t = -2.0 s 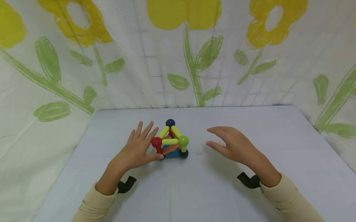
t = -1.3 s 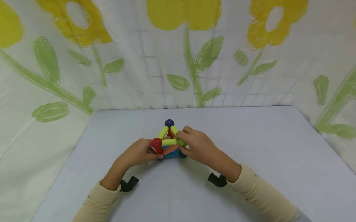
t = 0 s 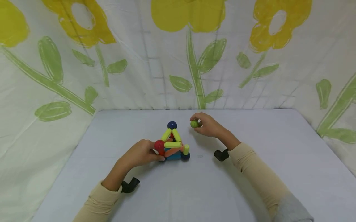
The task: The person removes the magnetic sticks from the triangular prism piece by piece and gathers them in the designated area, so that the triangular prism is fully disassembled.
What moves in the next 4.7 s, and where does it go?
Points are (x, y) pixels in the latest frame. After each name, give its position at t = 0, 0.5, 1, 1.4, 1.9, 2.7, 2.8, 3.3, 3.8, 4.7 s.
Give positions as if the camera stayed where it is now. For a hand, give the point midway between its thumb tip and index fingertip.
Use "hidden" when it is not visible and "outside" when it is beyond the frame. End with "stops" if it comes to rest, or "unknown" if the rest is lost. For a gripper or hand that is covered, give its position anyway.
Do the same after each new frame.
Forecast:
short lime magnetic stick: (186, 149) (186, 149) (186, 149) (196, 153) (195, 156) (205, 137) (205, 136) hidden hidden (205, 136)
short lime magnetic stick: (172, 145) (172, 145) (172, 145) (172, 145) (172, 145) (172, 145) (172, 145) (171, 144) (177, 148) (207, 140)
right hand: (190, 125) (191, 128) (184, 148) (195, 154) (193, 155) (204, 136) (204, 136) (175, 144) (177, 150) (208, 141)

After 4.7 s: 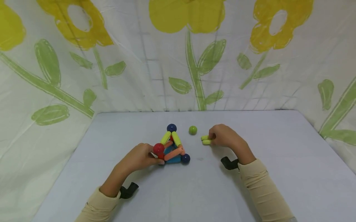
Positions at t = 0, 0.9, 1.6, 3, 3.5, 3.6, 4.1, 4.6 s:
short lime magnetic stick: (176, 139) (176, 139) (187, 135) (207, 146) (206, 146) (206, 146) hidden hidden
long orange magnetic stick: (174, 154) (174, 154) (174, 154) (174, 154) (174, 154) (174, 154) (174, 154) (177, 170)
right hand: (209, 144) (190, 134) (187, 138) (210, 145) (204, 143) (204, 143) (179, 147) (181, 161)

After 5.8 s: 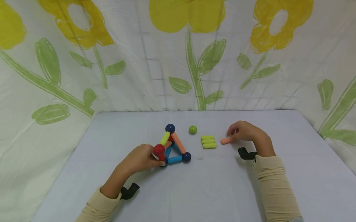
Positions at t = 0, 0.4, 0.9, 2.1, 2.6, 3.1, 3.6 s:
long orange magnetic stick: (179, 143) (179, 143) (179, 143) (180, 144) (181, 142) (188, 136) (206, 133)
right hand: (224, 140) (222, 138) (221, 136) (172, 135) (175, 133) (180, 127) (199, 132)

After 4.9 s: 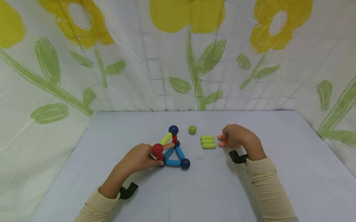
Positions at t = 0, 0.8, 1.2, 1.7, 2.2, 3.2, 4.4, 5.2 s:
short lime magnetic stick: (166, 139) (166, 139) (166, 139) (164, 143) (170, 149) (205, 154) (207, 150) (210, 150)
right hand: (224, 144) (220, 139) (195, 130) (160, 148) (165, 152) (206, 155) (210, 148) (170, 136)

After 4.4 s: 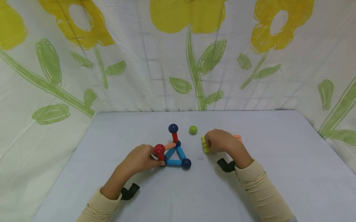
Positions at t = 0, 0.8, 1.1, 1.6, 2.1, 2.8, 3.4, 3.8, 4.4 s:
dark blue magnetic ball: (173, 128) (171, 130) (162, 132) (162, 132) (163, 131) (178, 133) (195, 118) (204, 126) (203, 129)
right hand: (210, 149) (171, 136) (169, 137) (169, 135) (159, 134) (171, 134) (189, 118) (199, 127) (199, 127)

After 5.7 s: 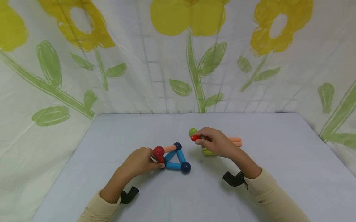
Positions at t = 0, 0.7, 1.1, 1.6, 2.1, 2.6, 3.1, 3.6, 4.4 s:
short red magnetic stick: (196, 138) (212, 160) (209, 157) (213, 157) stops
red magnetic ball: (159, 152) (159, 152) (159, 152) (159, 152) (162, 139) (212, 113) (213, 130) stops
right hand: (192, 141) (212, 161) (208, 159) (158, 154) (158, 142) (206, 114) (209, 130) (209, 131) (166, 149)

